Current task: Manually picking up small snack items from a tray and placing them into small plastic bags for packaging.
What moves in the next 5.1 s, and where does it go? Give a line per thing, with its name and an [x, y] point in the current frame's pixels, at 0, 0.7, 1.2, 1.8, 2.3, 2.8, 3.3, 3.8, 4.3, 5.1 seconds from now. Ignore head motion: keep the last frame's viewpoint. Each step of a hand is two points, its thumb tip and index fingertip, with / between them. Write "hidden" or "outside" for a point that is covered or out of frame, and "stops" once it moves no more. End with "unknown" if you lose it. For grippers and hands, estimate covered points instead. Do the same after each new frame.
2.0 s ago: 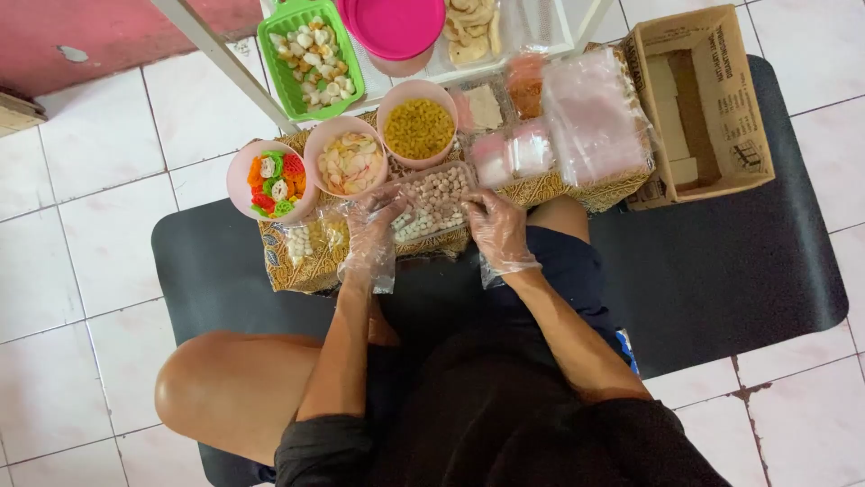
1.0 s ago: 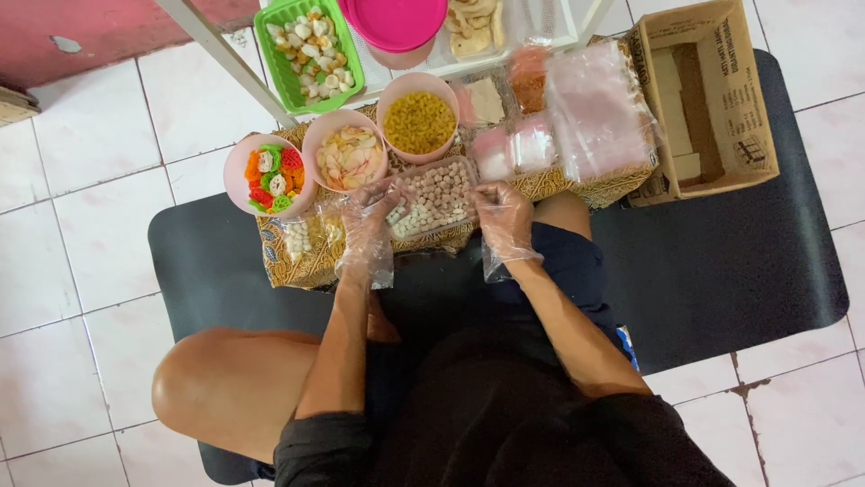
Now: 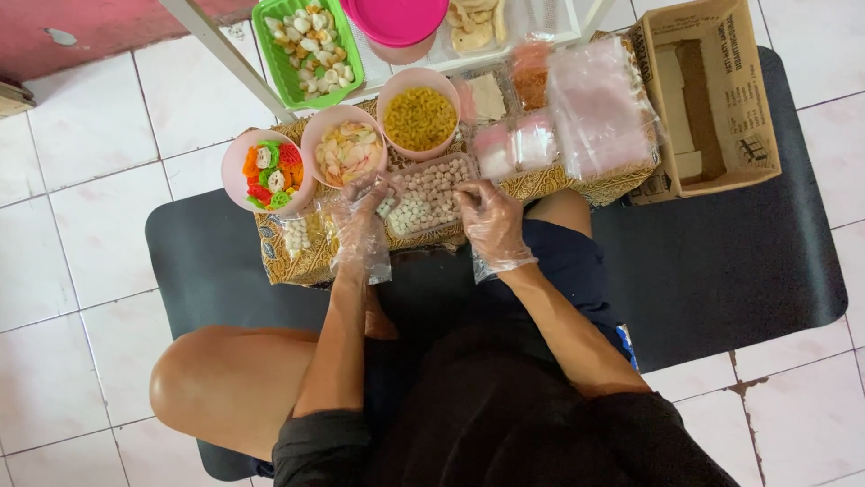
small clear plastic bag with white snack balls: [406, 207] [403, 207] [407, 206] [416, 205] [423, 206] [426, 206] [424, 205] stops
left hand: [387, 182]/[377, 173] [383, 184]/[374, 175] [386, 187]/[376, 177] [411, 196]/[400, 185] [415, 204]/[407, 189] [420, 206]/[413, 188] stops
right hand: [455, 194]/[459, 190] [442, 203]/[445, 198] [446, 201]/[448, 196] [476, 178]/[483, 173] [470, 186]/[473, 178] [457, 193]/[457, 186] [455, 198]/[452, 192] [459, 192]/[460, 186] [474, 191]/[477, 192] [436, 217]/[438, 203]

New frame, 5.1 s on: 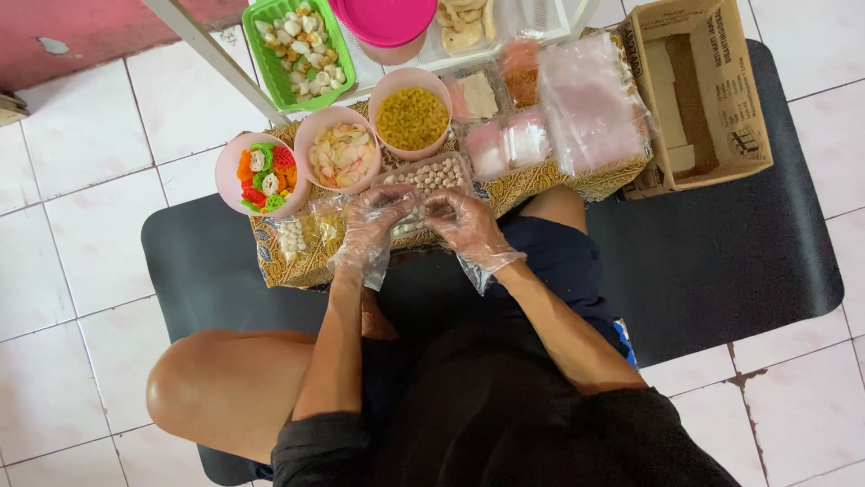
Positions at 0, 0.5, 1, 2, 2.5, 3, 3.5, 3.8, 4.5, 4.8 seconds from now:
left hand: [416, 205]/[408, 189] [420, 208]/[413, 191] [427, 218]/[418, 190] [424, 212]/[415, 187] [421, 202]/[413, 182] [425, 207]/[414, 185] [427, 199]/[413, 178] [427, 203]/[412, 181] [435, 208]/[421, 188] [437, 206]/[426, 192]
right hand: [430, 219]/[432, 205] [428, 219]/[427, 209] [431, 219]/[429, 211] [436, 211]/[432, 205] [433, 211]/[428, 204] [432, 211]/[430, 203] [434, 203]/[430, 199] [432, 203]/[428, 201] [439, 204]/[430, 195] [443, 203]/[429, 194]

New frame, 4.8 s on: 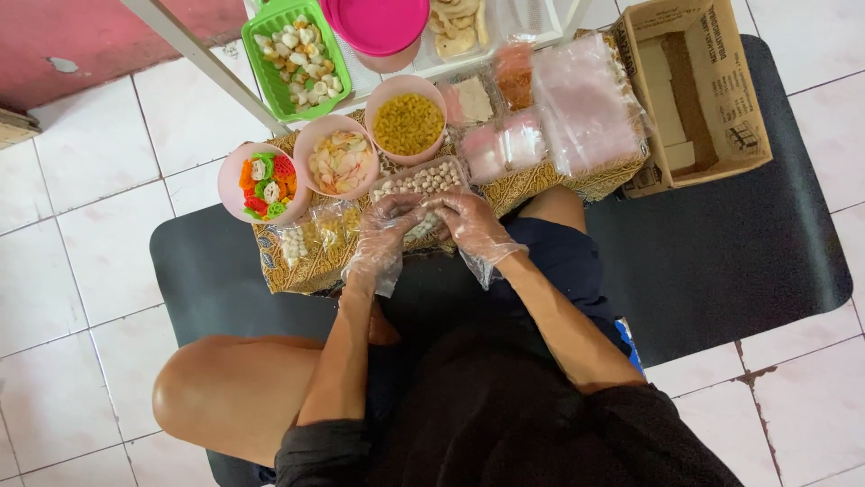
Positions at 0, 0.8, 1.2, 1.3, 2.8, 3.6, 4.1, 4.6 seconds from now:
left hand: [432, 210]/[421, 196] [429, 211]/[421, 192] [433, 214]/[425, 197] [434, 215]/[427, 198] [435, 215]/[420, 199] [430, 211]/[417, 195] [428, 213]/[410, 202] [410, 219]/[387, 207]
right hand: [439, 207]/[425, 199] [441, 205]/[445, 192] [443, 205]/[452, 190] [443, 204]/[452, 190] [434, 208]/[442, 201] [429, 241]/[434, 225] [429, 240]/[433, 226] [420, 241]/[425, 233]

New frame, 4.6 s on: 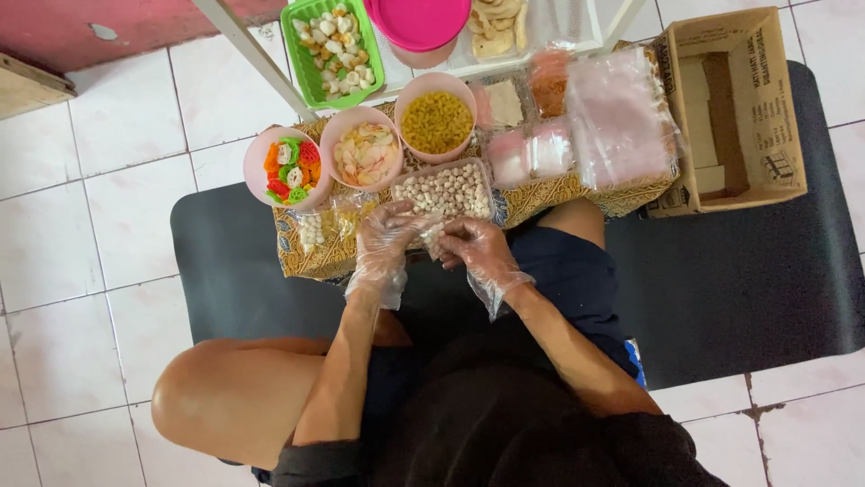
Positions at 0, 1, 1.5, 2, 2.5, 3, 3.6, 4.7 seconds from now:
small clear plastic bag with white snack balls: [432, 235] [326, 232] [322, 226] [327, 224] [321, 233] stops
left hand: [433, 217]/[410, 203] [336, 240]/[322, 222] [335, 233]/[320, 226] [339, 222]/[346, 226] [414, 231]/[399, 202] [447, 261]/[440, 227] [478, 246]/[474, 214] [489, 235]/[483, 200]
right hand: [440, 239]/[445, 232] [463, 230]/[464, 214] [469, 223]/[471, 210] [502, 206]/[503, 198] [545, 166]/[553, 160] [529, 160]/[533, 155] [517, 165]/[517, 145] [533, 166]/[543, 156]

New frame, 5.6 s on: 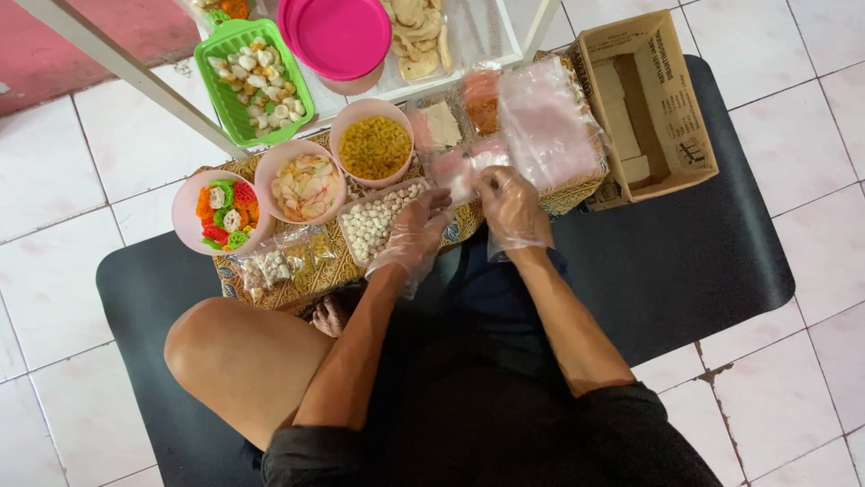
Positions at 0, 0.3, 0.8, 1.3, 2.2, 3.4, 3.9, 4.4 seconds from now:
small clear zip plastic bag: [466, 183] [460, 193] [437, 204] [417, 221] [421, 228] [424, 238] [415, 239] [414, 249]
left hand: [454, 214]/[449, 190] [454, 196]/[448, 188] [427, 192]/[414, 179] [402, 212]/[390, 214] [446, 237]/[408, 199] [428, 243]/[420, 223] [432, 246]/[408, 207] [412, 252]/[419, 250]
right hand: [478, 177]/[481, 178] [469, 203]/[467, 203] [456, 211]/[467, 193] [426, 215]/[439, 202] [428, 216]/[445, 207] [434, 236]/[430, 220] [431, 234]/[426, 237] [425, 242]/[429, 238]

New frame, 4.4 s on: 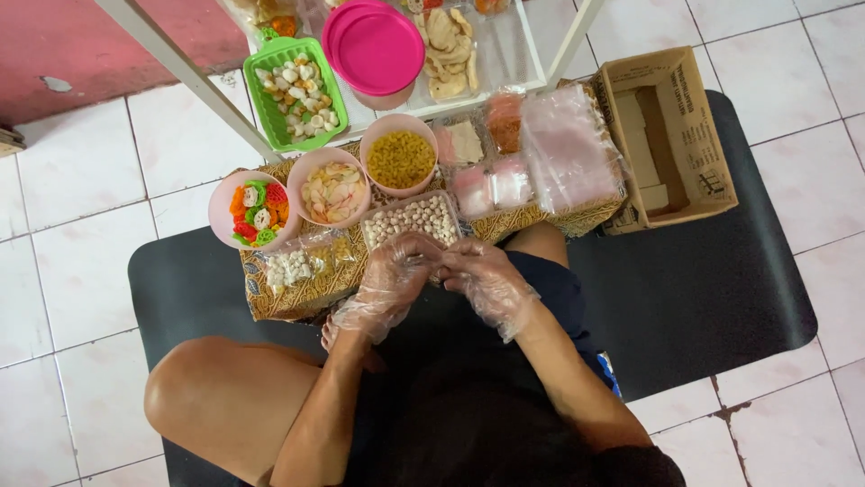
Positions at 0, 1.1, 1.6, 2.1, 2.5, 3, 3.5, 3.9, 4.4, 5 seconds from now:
small clear zip plastic bag: [435, 261] [430, 264] [416, 262] [424, 252] [418, 260] [419, 236] [412, 232] stops
left hand: [435, 263]/[442, 261] [443, 285]/[442, 259] [437, 284]/[428, 254] [430, 270]/[420, 244] [439, 277]/[430, 249] [425, 252]/[405, 226] [405, 249]/[385, 226] stops
right hand: [446, 256]/[450, 252] [440, 262]/[449, 256] [427, 255]/[432, 251] [441, 240]/[447, 231] [434, 252]/[433, 245] [461, 213]/[473, 204] [455, 217]/[471, 205] [455, 211]/[458, 208] stops

